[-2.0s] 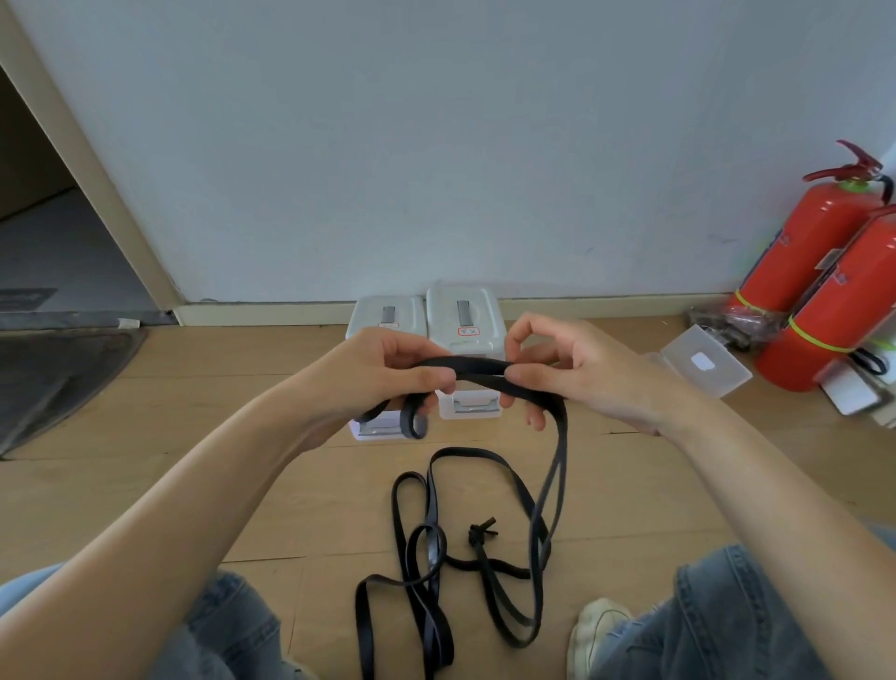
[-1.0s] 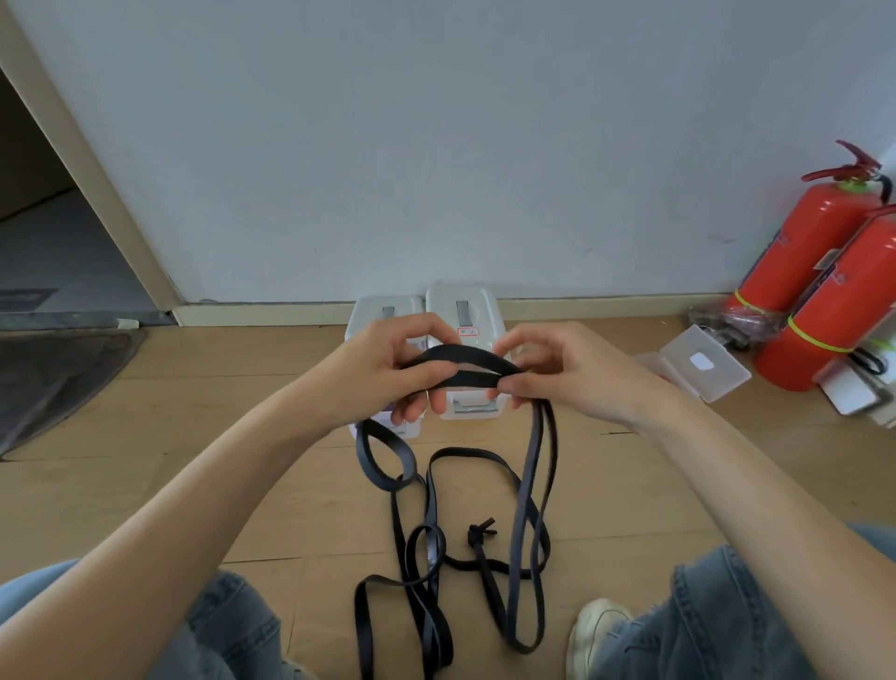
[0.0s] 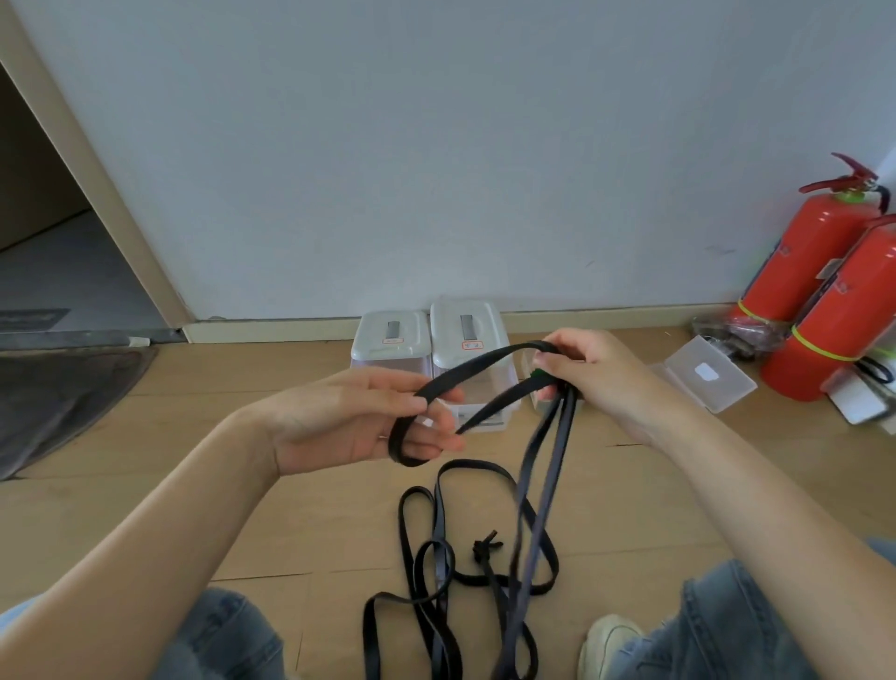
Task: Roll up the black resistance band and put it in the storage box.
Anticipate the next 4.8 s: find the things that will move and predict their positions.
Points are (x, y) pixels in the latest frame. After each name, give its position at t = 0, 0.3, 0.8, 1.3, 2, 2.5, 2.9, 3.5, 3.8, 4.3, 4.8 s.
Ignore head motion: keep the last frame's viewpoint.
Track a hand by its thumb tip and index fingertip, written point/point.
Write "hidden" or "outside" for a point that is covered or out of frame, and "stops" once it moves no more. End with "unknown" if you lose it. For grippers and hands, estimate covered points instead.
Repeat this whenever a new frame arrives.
thin black knotted resistance band: (539, 449) (529, 458) (539, 482) (507, 502) (498, 485) (499, 475) (497, 478) (514, 473) (520, 473) (504, 509) (477, 474)
left hand: (432, 410)/(465, 405) (376, 362)/(408, 357) (423, 377)/(434, 367) (455, 366)/(458, 366) (479, 354)/(481, 350) (459, 337)/(465, 326) (453, 341)/(456, 341) (475, 418)/(484, 410) (462, 384)/(469, 383) (464, 480)/(468, 469) (450, 371)/(450, 358)
right hand: (531, 355)/(526, 365) (515, 382)/(513, 382) (533, 394)/(518, 387) (494, 363)/(483, 357) (488, 372)/(491, 369) (463, 378)/(475, 344) (460, 391)/(467, 350) (466, 399)/(459, 383) (465, 386)/(461, 360) (458, 458)/(432, 445) (451, 399)/(460, 370)

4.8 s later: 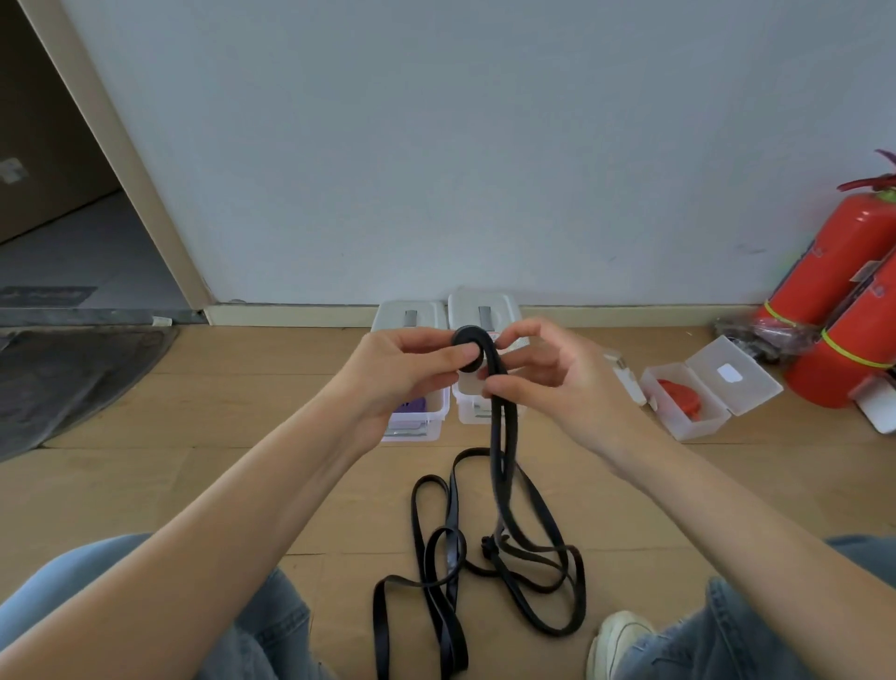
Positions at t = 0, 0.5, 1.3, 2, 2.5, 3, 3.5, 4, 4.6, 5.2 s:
thin black knotted resistance band: (504, 456) (531, 488) (538, 468) (525, 469) (517, 457) (491, 393) (493, 401) (502, 390) (480, 351) (502, 400)
left hand: (480, 351)/(479, 339) (490, 415)/(478, 410) (481, 385)/(477, 369) (476, 370)/(477, 368) (489, 392)/(492, 378) (466, 345)/(464, 341) (488, 398)/(503, 384) (490, 401)/(502, 382) (464, 347)/(474, 339) (498, 411)/(514, 395)
right hand: (480, 379)/(491, 351) (477, 426)/(480, 401) (495, 390)/(506, 365) (487, 397)/(480, 371) (487, 396)/(505, 376) (486, 384)/(495, 358) (492, 382)/(471, 356) (500, 377)/(488, 357) (505, 365)/(519, 337) (507, 371)/(479, 354)

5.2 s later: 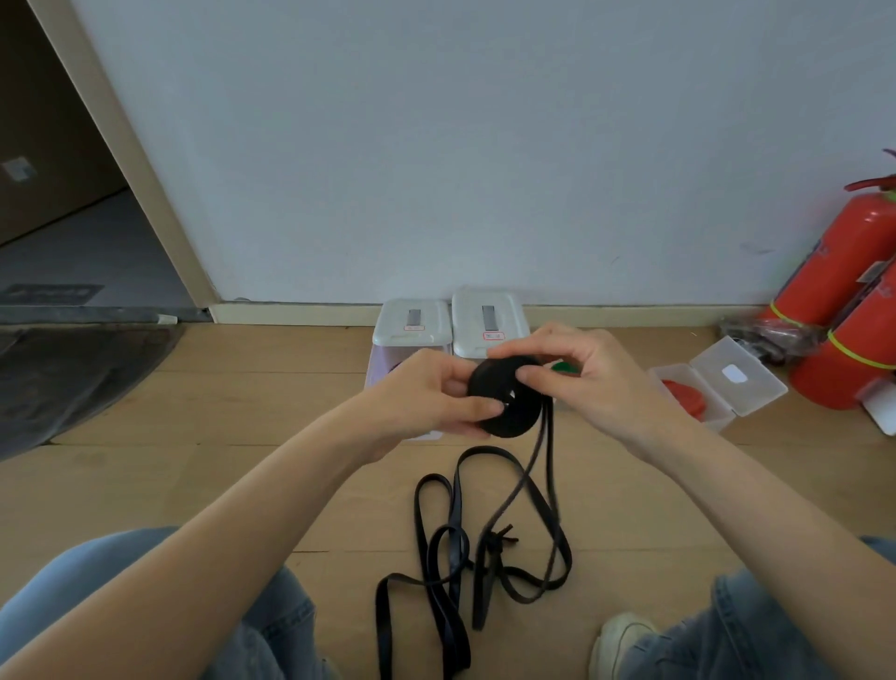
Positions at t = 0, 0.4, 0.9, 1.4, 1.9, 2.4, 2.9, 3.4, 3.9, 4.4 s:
thin black knotted resistance band: (507, 398) (488, 345) (489, 371) (500, 346) (485, 403) (470, 366) (504, 366) (473, 365) (489, 399) (459, 380)
left hand: (503, 409)/(519, 393) (482, 356)/(495, 340) (471, 361)/(486, 352) (478, 350)/(488, 336) (500, 365)/(505, 372) (471, 315)/(471, 341) (483, 344)/(485, 366) (462, 326)/(474, 333) (490, 365)/(485, 380) (467, 309)/(470, 343)
right hand: (512, 369)/(484, 352) (519, 349)/(524, 331) (515, 364)/(524, 339) (519, 349)/(527, 326) (501, 376)/(501, 350) (507, 370)/(513, 355) (529, 334)/(520, 313) (517, 351)/(522, 347) (506, 372)/(504, 349) (525, 362)/(519, 352)

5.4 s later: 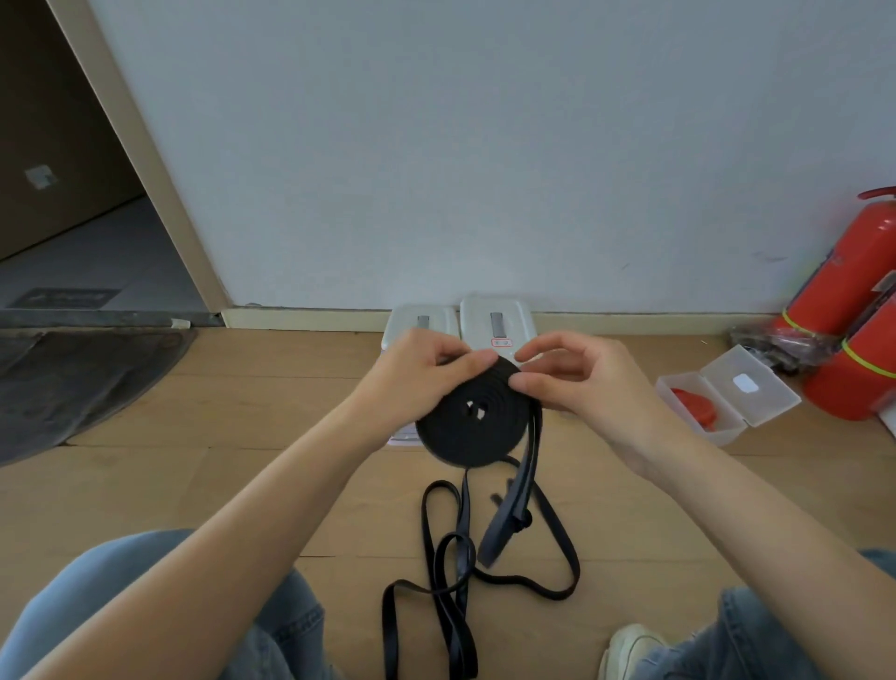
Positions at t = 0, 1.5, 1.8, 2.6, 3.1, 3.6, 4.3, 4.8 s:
thin black knotted resistance band: (475, 411) (477, 414) (458, 369) (475, 422) (472, 383) (525, 382) (513, 385) (494, 408)
left hand: (495, 345)/(490, 375) (495, 351)/(499, 369) (459, 308)/(473, 331) (491, 347)/(493, 379) (466, 314)/(475, 344) (499, 319)/(495, 331) (477, 403)/(477, 385) (479, 391)/(480, 375)
right hand: (508, 379)/(511, 362) (505, 385)/(490, 348) (531, 362)/(528, 350) (509, 393)/(489, 350) (520, 352)/(506, 351) (532, 374)/(526, 349) (520, 379)/(519, 373) (497, 399)/(502, 395)

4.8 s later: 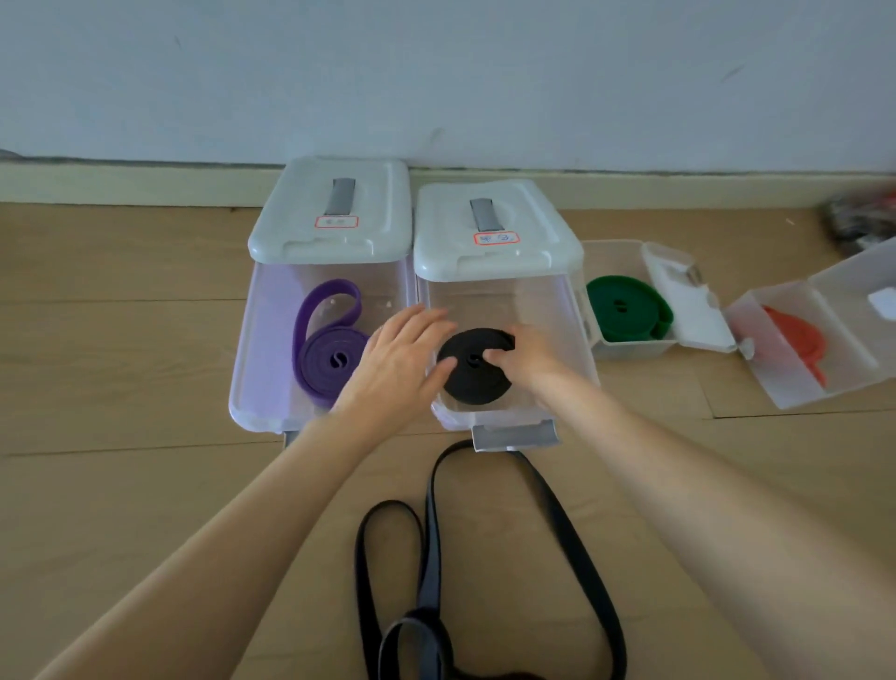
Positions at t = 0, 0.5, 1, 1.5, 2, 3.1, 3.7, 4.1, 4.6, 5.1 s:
thin black knotted resistance band: (477, 365) (471, 376) (482, 383) stops
wide black resistance band: (441, 589) (441, 589) (441, 589) (422, 632) outside outside outside outside (374, 604) outside
left hand: (454, 353)/(455, 315) (453, 345)/(450, 305) (419, 385)/(423, 351) outside outside unknown
right hand: (483, 347)/(491, 333) (473, 368)/(491, 340) (503, 353)/(501, 313) outside/(410, 606) outside unknown

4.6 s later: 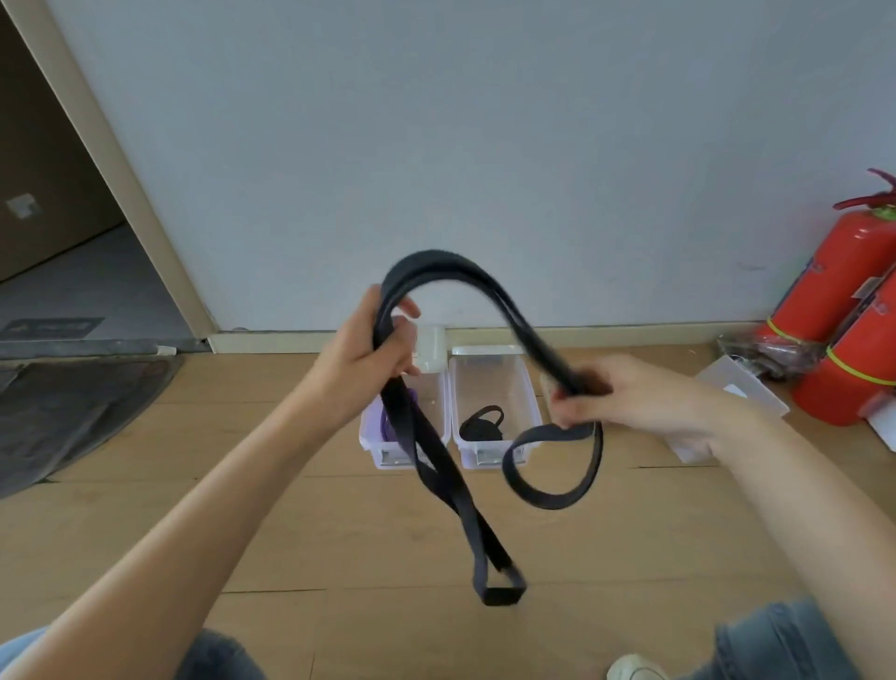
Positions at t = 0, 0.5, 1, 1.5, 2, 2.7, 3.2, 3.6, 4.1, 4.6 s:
wide black resistance band: (441, 407) (451, 555) (514, 430) (492, 484) (496, 506) (489, 525) (518, 534) (560, 546) (543, 517) (541, 519)
left hand: (405, 326)/(416, 319) (481, 417)/(481, 424) (443, 393)/(434, 401) (469, 466)/(457, 481) (474, 438)/(467, 448) (467, 458)/(450, 469) (478, 443)/(465, 454) (467, 438)/(478, 427) (485, 424)/(491, 422) (463, 393)/(475, 398)
right hand: (544, 428)/(544, 410) (486, 415)/(476, 416) (541, 516)/(515, 485) (519, 375)/(516, 362) (488, 422)/(481, 399) (513, 412)/(498, 370) (492, 437)/(484, 395) (483, 476)/(481, 425) (502, 405)/(490, 398) (462, 439)/(474, 390)

